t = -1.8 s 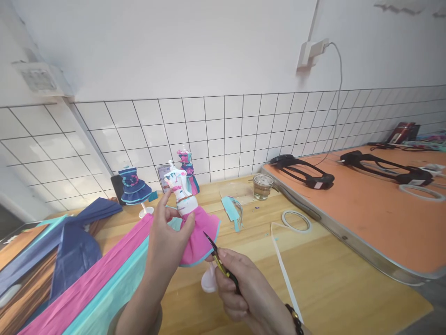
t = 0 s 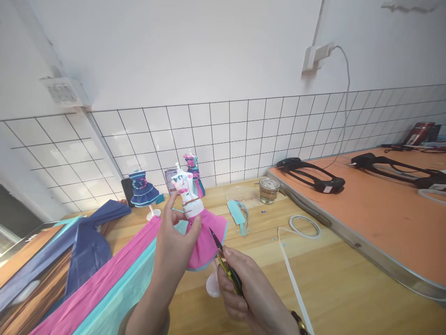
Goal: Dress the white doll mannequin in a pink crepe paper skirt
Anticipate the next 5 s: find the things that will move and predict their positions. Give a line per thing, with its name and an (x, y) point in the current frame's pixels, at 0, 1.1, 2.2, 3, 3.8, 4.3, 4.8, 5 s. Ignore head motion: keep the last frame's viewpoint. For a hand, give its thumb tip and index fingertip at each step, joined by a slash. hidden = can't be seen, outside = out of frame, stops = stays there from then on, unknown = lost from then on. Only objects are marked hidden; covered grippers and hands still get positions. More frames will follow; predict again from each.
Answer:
white doll mannequin with pink skirt: (199, 228) (195, 228) (198, 233) (208, 259) (212, 247) (209, 237) stops
yellow and black thread snips: (225, 261) (221, 256) (252, 243) (262, 251) (279, 240) (257, 263) (236, 268) (236, 267)
left hand: (198, 216)/(175, 192) (195, 215)/(172, 191) (196, 218)/(193, 203) (212, 243)/(221, 226) (214, 233)/(217, 219) (209, 224)/(205, 215) stops
right hand: (223, 244)/(227, 276) (219, 241)/(226, 274) (249, 249)/(242, 253) (249, 271)/(254, 257) (264, 246)/(268, 243) (248, 263)/(241, 269) (239, 257)/(231, 276) (237, 253)/(235, 283)

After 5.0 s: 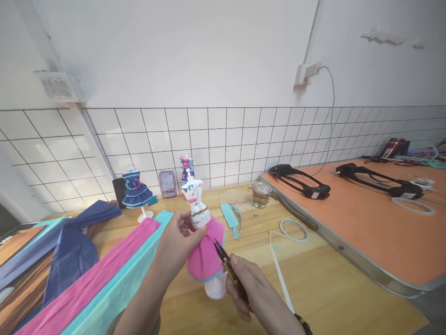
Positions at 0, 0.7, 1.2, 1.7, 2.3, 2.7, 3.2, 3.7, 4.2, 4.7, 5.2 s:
white doll mannequin with pink skirt: (204, 236) (206, 235) (209, 236) (207, 234) (205, 234) (205, 236) (204, 237) (200, 235) (207, 244) (212, 258) (214, 262)
yellow and black thread snips: (230, 268) (229, 260) (229, 257) (226, 251) (224, 250) (221, 247) (220, 247) (219, 253) (251, 236) (241, 239) (239, 238)
left hand: (208, 225)/(199, 217) (211, 225)/(202, 215) (210, 226)/(203, 215) (208, 225)/(202, 213) (208, 225)/(200, 213) (209, 226)/(202, 216) (209, 227)/(202, 215) (203, 224)/(196, 213) (207, 232)/(207, 217) (217, 248)/(224, 230) (218, 250)/(229, 233)
right hand: (231, 254)/(229, 284) (231, 248)/(233, 279) (228, 245)/(233, 270) (225, 241)/(231, 265) (225, 241)/(230, 264) (223, 240)/(229, 263) (222, 240)/(230, 261) (222, 245)/(218, 265) (238, 241)/(241, 245) (224, 256)/(235, 254) (227, 253)/(237, 254)

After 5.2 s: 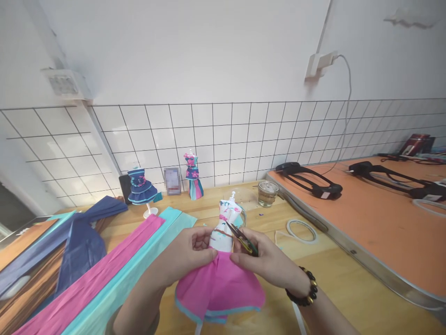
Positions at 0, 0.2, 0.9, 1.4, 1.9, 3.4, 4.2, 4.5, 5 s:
white doll mannequin with pink skirt: (217, 263) (217, 261) (217, 264) (209, 252) (206, 238) (218, 248) (233, 257) (235, 276) (216, 269)
yellow and black thread snips: (243, 240) (241, 238) (244, 241) (258, 233) (278, 212) (249, 270) stops
pink crepe paper offcut with blue edge: (240, 286) (239, 285) (236, 285) (249, 273) (272, 234) (273, 239) stops
left hand: (221, 252)/(233, 234) (220, 250)/(233, 229) (219, 250)/(230, 228) (212, 235)/(213, 214) (205, 225)/(205, 209) (219, 235)/(205, 201) (215, 225)/(207, 204) (219, 239)/(227, 219) (218, 234)/(217, 224)
right hand: (230, 254)/(241, 256) (228, 251)/(240, 250) (231, 253)/(241, 253) (248, 244)/(257, 245) (271, 213)/(272, 210) (222, 230)/(226, 208) (239, 244)/(235, 207) (245, 266)/(225, 238) (231, 246)/(221, 242)

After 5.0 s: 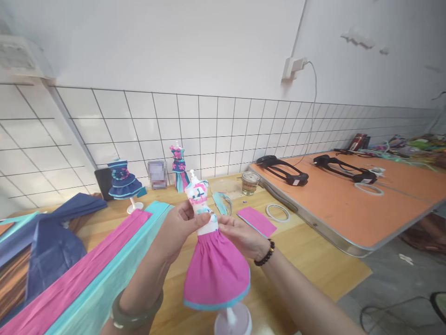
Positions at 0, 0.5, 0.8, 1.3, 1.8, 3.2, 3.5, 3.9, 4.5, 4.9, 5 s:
white doll mannequin with pink skirt: (210, 244) (211, 243) (215, 236) (213, 201) (202, 204) stops
left hand: (211, 214)/(209, 207) (216, 217)/(208, 208) (214, 213)/(202, 196) (172, 189)/(163, 181) (171, 189)/(166, 183) (195, 201)/(195, 217) (222, 221)/(219, 248) (204, 250)/(200, 252) (142, 268)/(152, 254) (141, 265)/(150, 254) (146, 259)/(149, 251)
right hand: (222, 225)/(212, 224) (210, 240)/(210, 210) (215, 233)/(215, 207) (214, 200)/(212, 191) (203, 203)/(207, 183) (241, 256)/(230, 253) (260, 239)/(252, 235) (282, 236)/(274, 230) (278, 255)/(270, 241) (252, 263)/(242, 254) (247, 262)/(237, 254)

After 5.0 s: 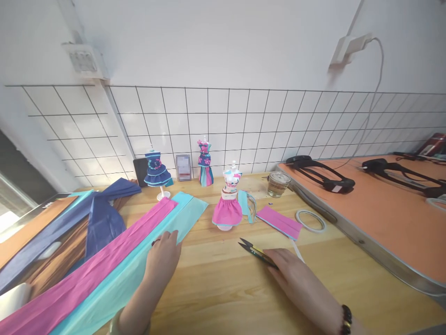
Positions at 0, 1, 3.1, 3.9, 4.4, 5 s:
pink crepe paper offcut with blue edge: (279, 221) (279, 221) (279, 221) (281, 221) (303, 232) (321, 234)
left hand: (173, 242)/(175, 236) (138, 236)/(138, 241) (233, 198)/(216, 178) (231, 203)/(219, 180) (218, 183)/(200, 164) (278, 225)/(297, 255)
right hand: (273, 266)/(262, 255) (287, 269)/(273, 259) (301, 274)/(289, 269) (298, 231)/(296, 222) (323, 244)/(325, 235) (352, 237)/(342, 221)

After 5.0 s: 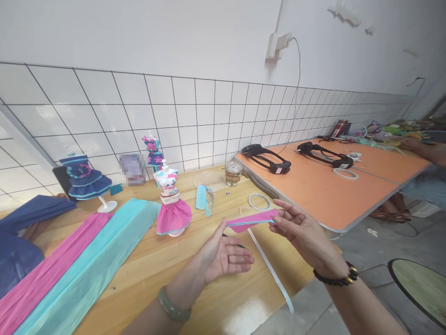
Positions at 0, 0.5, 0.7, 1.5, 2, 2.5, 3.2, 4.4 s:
white doll mannequin with pink skirt: (171, 204) (171, 204) (171, 204) (171, 204) (171, 204) (168, 203) (166, 209) (184, 218)
pink crepe paper offcut with blue edge: (252, 220) (252, 229) (252, 230) (261, 211) (276, 231) (273, 234) stops
left hand: (224, 218)/(242, 241) (235, 232)/(236, 232) (239, 234)/(240, 231) (232, 229)/(220, 213) (139, 190)/(117, 178) (173, 198)/(158, 178) (168, 196)/(153, 179) (189, 207)/(175, 180)
right hand: (276, 217)/(273, 202) (281, 227)/(273, 215) (273, 231)/(266, 217) (277, 224)/(272, 204) (292, 238)/(288, 222) (291, 230)/(288, 220) (249, 243)/(244, 229) (185, 212)/(188, 190)

